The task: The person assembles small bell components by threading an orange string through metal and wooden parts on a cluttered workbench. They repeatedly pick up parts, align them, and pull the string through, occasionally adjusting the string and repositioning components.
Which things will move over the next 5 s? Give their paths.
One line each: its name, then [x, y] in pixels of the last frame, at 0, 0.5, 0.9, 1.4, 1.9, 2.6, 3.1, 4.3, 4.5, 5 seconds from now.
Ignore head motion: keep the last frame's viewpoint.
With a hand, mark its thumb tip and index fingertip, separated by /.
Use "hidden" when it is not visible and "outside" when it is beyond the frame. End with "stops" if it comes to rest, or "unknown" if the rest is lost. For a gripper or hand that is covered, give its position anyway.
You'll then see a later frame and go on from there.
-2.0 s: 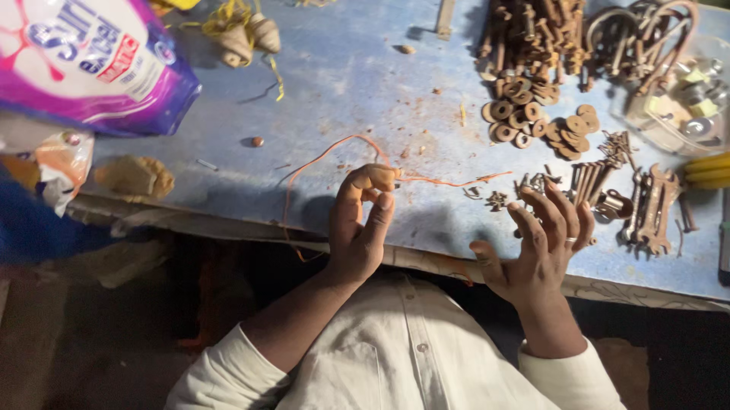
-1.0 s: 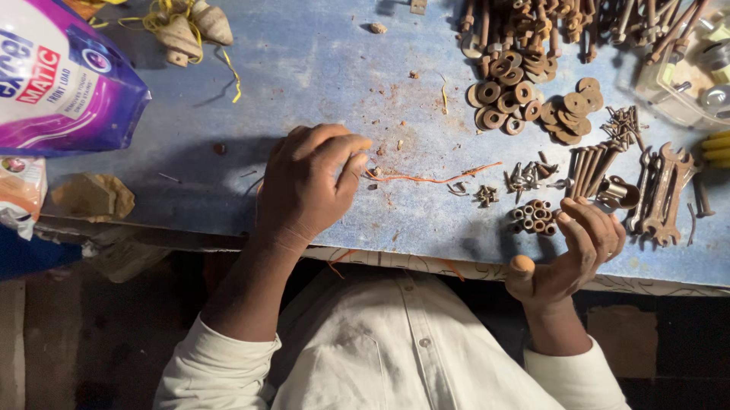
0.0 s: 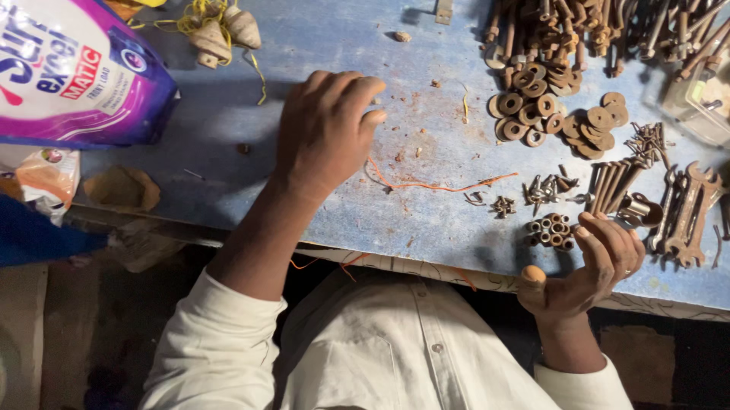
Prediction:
wooden cones bundled with yellow string: [224, 35] [224, 35] [245, 26] [226, 19] [242, 28] [218, 39] stops
small rusty nut: [243, 148] [243, 148] [243, 148] [243, 148] [243, 148] [243, 148] [243, 148] [243, 148] [243, 148] [265, 127]
left hand: [386, 112]/[378, 82] [403, 31]/[407, 27] [257, 29]/outside [241, 40]/[224, 3] [248, 46]/[226, 11] [256, 146]/[241, 127] [256, 126]/[246, 104] [256, 135]/[247, 107] [221, 117]/[210, 94] [282, 142]/[264, 117]
right hand: [533, 272]/[575, 231] [531, 267]/[578, 232] [530, 270]/[577, 232] [535, 271]/[582, 233] [533, 272]/[582, 231] [534, 274]/[585, 233] [530, 273]/[587, 231] [434, 258]/[469, 216] [435, 258]/[471, 216] [429, 257]/[467, 216]

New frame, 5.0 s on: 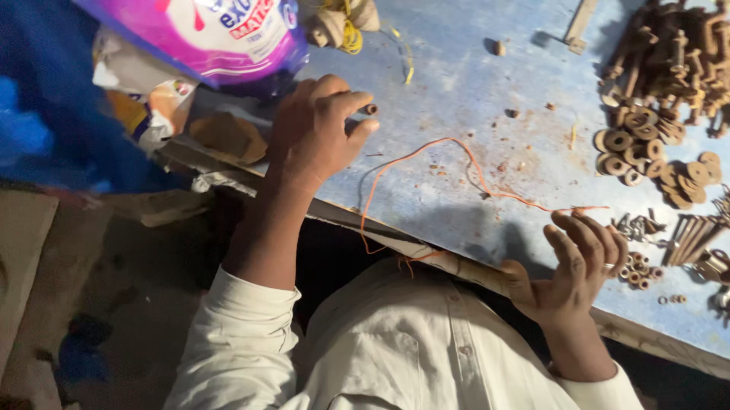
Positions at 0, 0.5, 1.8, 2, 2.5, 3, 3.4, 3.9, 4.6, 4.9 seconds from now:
orange string: [459, 141] [459, 141] [459, 141] [459, 141] [528, 185] [513, 220] [417, 157] [351, 247] [427, 214] [446, 178]
small rusty nut: [371, 109] [482, 154] [584, 257] [584, 257] [584, 257] hidden hidden hidden hidden hidden
left hand: [373, 128]/[364, 100] [473, 158]/[471, 148] [531, 235]/[527, 206] [513, 208]/[526, 199] [524, 184]/[523, 177] [476, 225]/[484, 208] [393, 196]/[402, 182] [351, 178]/[373, 178] [443, 215]/[455, 206] [434, 190]/[451, 184]
right hand: [502, 259]/[548, 228] [566, 299]/[611, 283] [722, 345]/[702, 299] [709, 330]/[693, 290] [663, 292]/[685, 279] [608, 235]/[596, 223] [576, 199]/[567, 201] [415, 258]/[410, 236] [435, 232]/[446, 227] [460, 200]/[468, 201]

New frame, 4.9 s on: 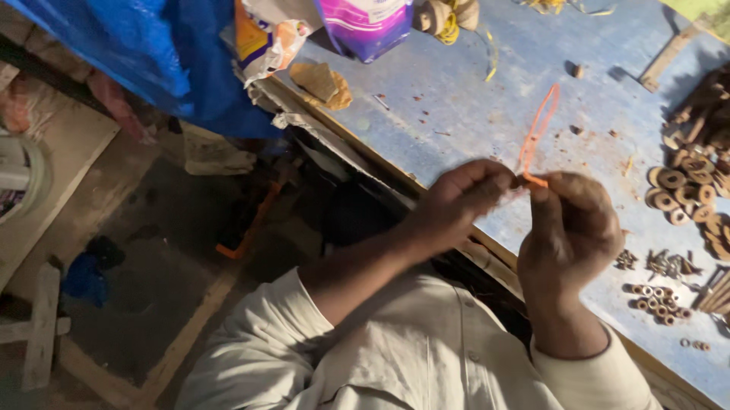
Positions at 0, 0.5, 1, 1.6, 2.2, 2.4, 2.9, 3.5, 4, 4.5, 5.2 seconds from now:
orange string: [529, 165] [390, 126] [263, 155] [267, 199] [330, 209] [344, 227] [409, 204] [501, 244] [550, 244] [543, 194] [570, 95]
left hand: [506, 180]/[519, 180] [365, 128]/[380, 111] [257, 178]/[249, 156] [276, 208]/[236, 183] [273, 191]/[296, 174] [300, 177]/[310, 158] [349, 115]/[386, 117] [500, 119]/[615, 156] [553, 304]/[579, 191] [546, 167]/[554, 175] [387, 69]/[393, 38]
right hand: [539, 186]/[549, 187] [398, 147]/[396, 136] [270, 180]/[249, 169] [267, 194]/[253, 184] [335, 181]/[322, 175] [334, 228]/[316, 214] [432, 251]/[452, 216] [476, 264]/[489, 243] [576, 260]/[576, 251] [546, 261]/[598, 225] [573, 95]/[561, 75]

